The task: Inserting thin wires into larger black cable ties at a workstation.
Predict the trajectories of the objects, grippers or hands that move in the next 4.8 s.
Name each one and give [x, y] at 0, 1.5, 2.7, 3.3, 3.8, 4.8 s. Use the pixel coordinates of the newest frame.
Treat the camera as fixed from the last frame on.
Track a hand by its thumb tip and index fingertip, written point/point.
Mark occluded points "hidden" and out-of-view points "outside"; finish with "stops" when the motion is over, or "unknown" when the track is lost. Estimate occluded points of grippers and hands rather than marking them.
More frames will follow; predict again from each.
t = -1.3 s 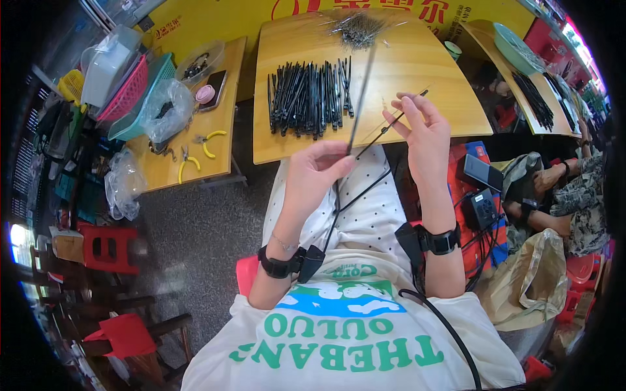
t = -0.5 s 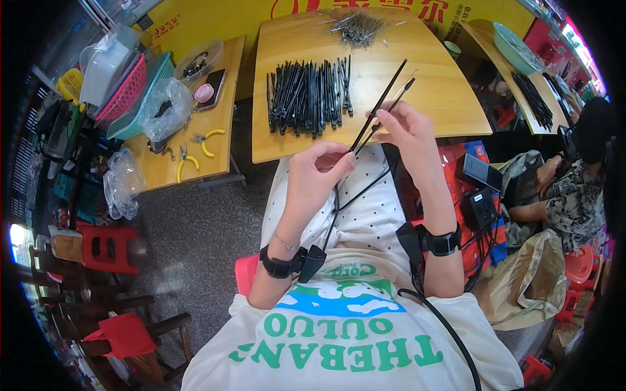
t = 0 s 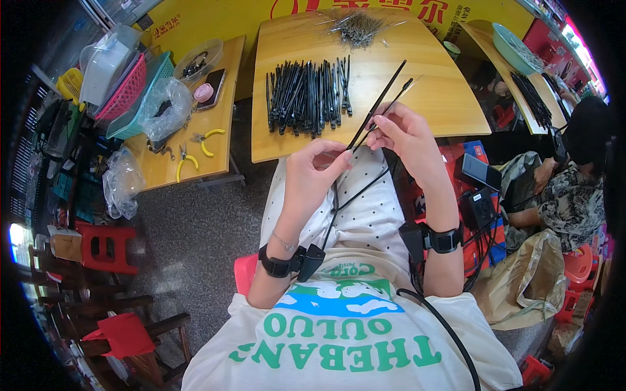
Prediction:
black hinged cable tie: [378, 109] hidden [428, 94] stops
black hinged cable tie: [346, 85] [345, 63] [299, 67] [300, 73] [355, 103] [377, 101]
thin silver wire: hidden [389, 50] hidden [414, 25] [391, 113] [403, 98]
left hand: [348, 156]/[345, 153] [347, 112]/[342, 105] [308, 124]/[312, 122] [319, 137]/[318, 129] [357, 158]/[351, 148] [368, 170]/[365, 153]
right hand: [379, 115]/[371, 116] [391, 48]/[393, 48] [424, 43]/[425, 44] [412, 45]/[414, 46] [373, 144]/[370, 134] [369, 157]/[366, 150]

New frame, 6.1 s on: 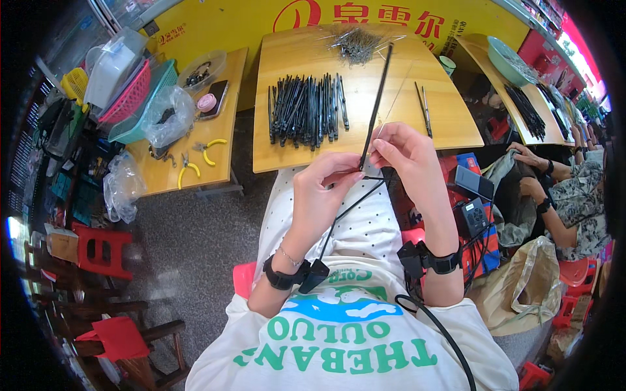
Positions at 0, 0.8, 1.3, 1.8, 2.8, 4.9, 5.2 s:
black hinged cable tie: [376, 112] [371, 114] [349, 129] [356, 117] [371, 121] hidden [419, 103]
black hinged cable tie: [343, 102] [343, 102] [343, 102] [343, 102] [343, 102] [343, 95] [331, 80]
thin silver wire: [390, 109] [385, 121] [379, 124] [373, 110] [384, 118] hidden hidden
left hand: [358, 175]/[356, 159] [356, 175]/[356, 162] [345, 163]/[335, 152] [358, 177]/[352, 162] [358, 174]/[352, 168] [332, 133]/[336, 125] [332, 131]/[332, 122]
right hand: [377, 142]/[372, 140] [375, 141]/[371, 139] [371, 141]/[371, 135] [367, 141]/[366, 130] [374, 140]/[378, 134] [392, 56]/[393, 56] [408, 47]/[410, 48]

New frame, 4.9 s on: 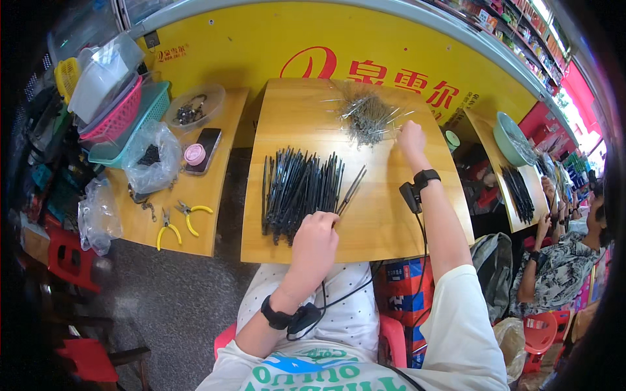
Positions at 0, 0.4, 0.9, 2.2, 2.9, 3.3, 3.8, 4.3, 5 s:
black hinged cable tie: [350, 193] [342, 177] [339, 182] [342, 186] stops
left hand: [330, 231]/[335, 222] [332, 234]/[334, 223] [330, 238]/[331, 227] [328, 237]/[327, 229] [325, 238]/[325, 229] [325, 238]/[324, 229] [324, 238]/[323, 229] [322, 237]/[323, 229] [321, 235]/[313, 211]
right hand: [402, 132]/[403, 132] [421, 125]/[422, 126] [415, 133]/[418, 135] [416, 98]/[414, 96] [413, 94]/[414, 93] [412, 85]/[410, 83] [397, 94]/[393, 92] [376, 128]/[370, 127] [387, 114]/[381, 111]

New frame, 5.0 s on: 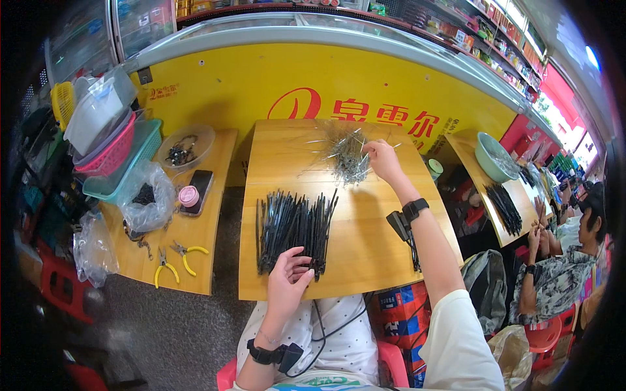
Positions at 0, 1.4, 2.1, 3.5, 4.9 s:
black hinged cable tie: [328, 227] [374, 267] [379, 271] [383, 274] [335, 288]
thin silver wire: [381, 148] [401, 288] [399, 284] [401, 298] [401, 306]
left hand: [313, 272]/[305, 250] [350, 332]/[349, 319] [350, 334]/[352, 322] [348, 334]/[354, 325] [335, 324]/[325, 308]
right hand: [370, 151]/[364, 149] [377, 324]/[379, 315] [371, 324]/[369, 314] [371, 328]/[368, 319] [382, 315]/[381, 306]

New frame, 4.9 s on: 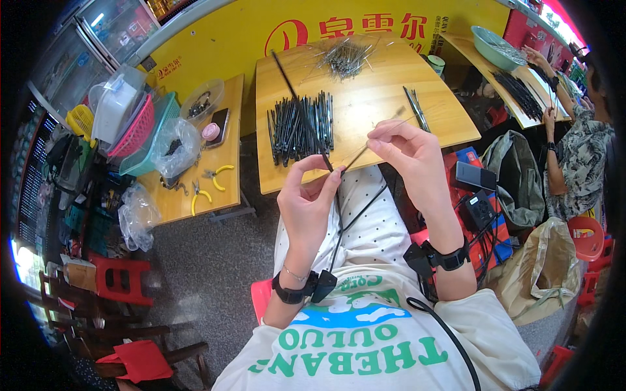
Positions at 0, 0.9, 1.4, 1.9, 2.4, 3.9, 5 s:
black hinged cable tie: [331, 142] [335, 141] [339, 138] [350, 135] [365, 134] [354, 133] [414, 104]
thin silver wire: [389, 135] [371, 140] [370, 144] [371, 145] [374, 137] [362, 134] hidden
left hand: [335, 173]/[323, 159] [343, 176]/[332, 164] [337, 173]/[325, 161] [338, 171]/[335, 166] [352, 182]/[348, 175] [354, 179]/[351, 171] [349, 166]/[340, 147]
right hand: [372, 146]/[369, 138] [377, 135]/[378, 127] [378, 130]/[374, 127] [378, 131]/[383, 116] [372, 138]/[374, 131] [367, 141]/[357, 143] [421, 121]/[434, 119]

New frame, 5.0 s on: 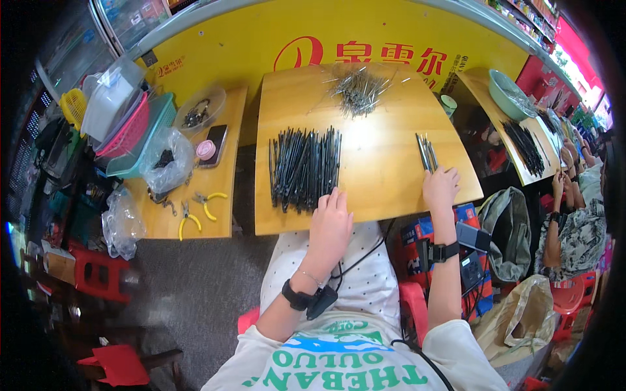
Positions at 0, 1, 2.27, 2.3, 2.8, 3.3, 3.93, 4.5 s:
black hinged cable tie: [424, 156] hidden [431, 203] stops
black hinged cable tie: [337, 164] [343, 164] [345, 172] [344, 174] [349, 176] [365, 187] [378, 197] [397, 212]
thin silver wire: hidden [401, 80] [408, 214] [425, 234] [422, 201] [400, 204] [399, 191] [386, 195]
left hand: [350, 216]/[343, 196] [336, 196]/[332, 182] [347, 242]/[345, 228] [348, 243]/[345, 230] [350, 242]/[340, 228] [354, 247]/[349, 235] [359, 254]/[354, 244] [360, 258]/[357, 247]
right hand: [427, 172]/[440, 171] [410, 84]/[410, 84] [412, 214]/[404, 197] [409, 217]/[400, 201] [392, 230]/[383, 222] [371, 238]/[367, 231] [380, 227]/[379, 218] [377, 230]/[371, 222]

